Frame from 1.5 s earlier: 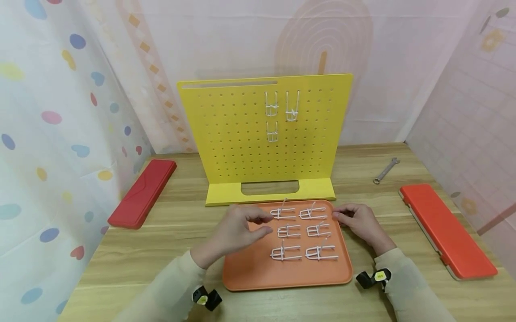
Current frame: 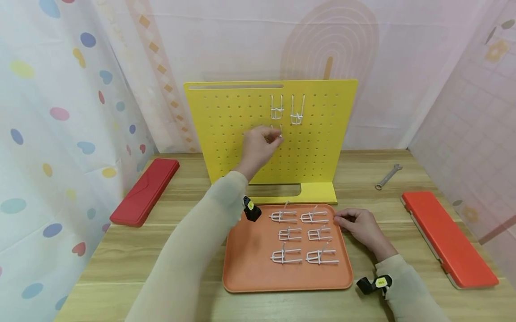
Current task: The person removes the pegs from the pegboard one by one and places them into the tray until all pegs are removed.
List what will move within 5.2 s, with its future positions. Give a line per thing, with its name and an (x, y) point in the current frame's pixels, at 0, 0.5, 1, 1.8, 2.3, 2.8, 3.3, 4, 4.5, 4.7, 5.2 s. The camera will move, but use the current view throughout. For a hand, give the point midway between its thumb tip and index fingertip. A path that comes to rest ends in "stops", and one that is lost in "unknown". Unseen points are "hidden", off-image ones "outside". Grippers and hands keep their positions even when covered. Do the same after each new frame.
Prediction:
white wire peg hook: (277, 135) (277, 135) (277, 134) (258, 168) (252, 193) (252, 205) (253, 213) stops
left hand: (271, 138) (269, 137) (269, 136) (246, 166) (239, 190) (241, 202) (242, 209) stops

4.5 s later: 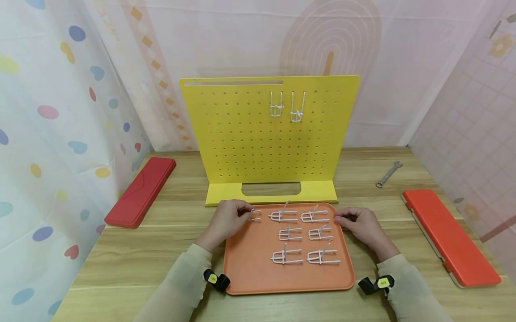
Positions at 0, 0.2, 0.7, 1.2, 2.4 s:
left hand: (242, 212) (242, 212) (243, 210) (245, 179) unknown

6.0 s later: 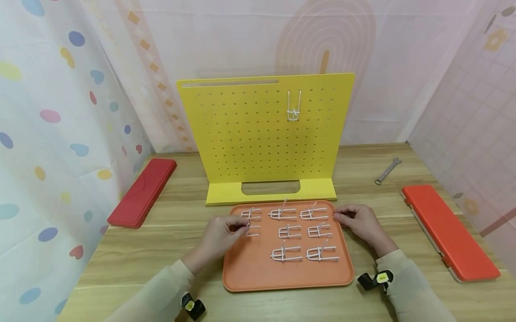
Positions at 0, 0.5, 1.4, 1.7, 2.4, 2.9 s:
left hand: (238, 226) (240, 228) (241, 228) (242, 228) (247, 186) unknown

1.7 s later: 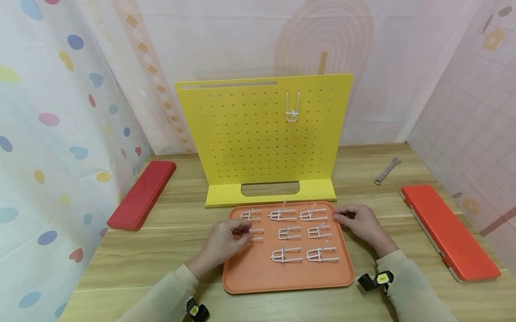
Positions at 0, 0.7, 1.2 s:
left hand: (242, 230) (247, 188) unknown

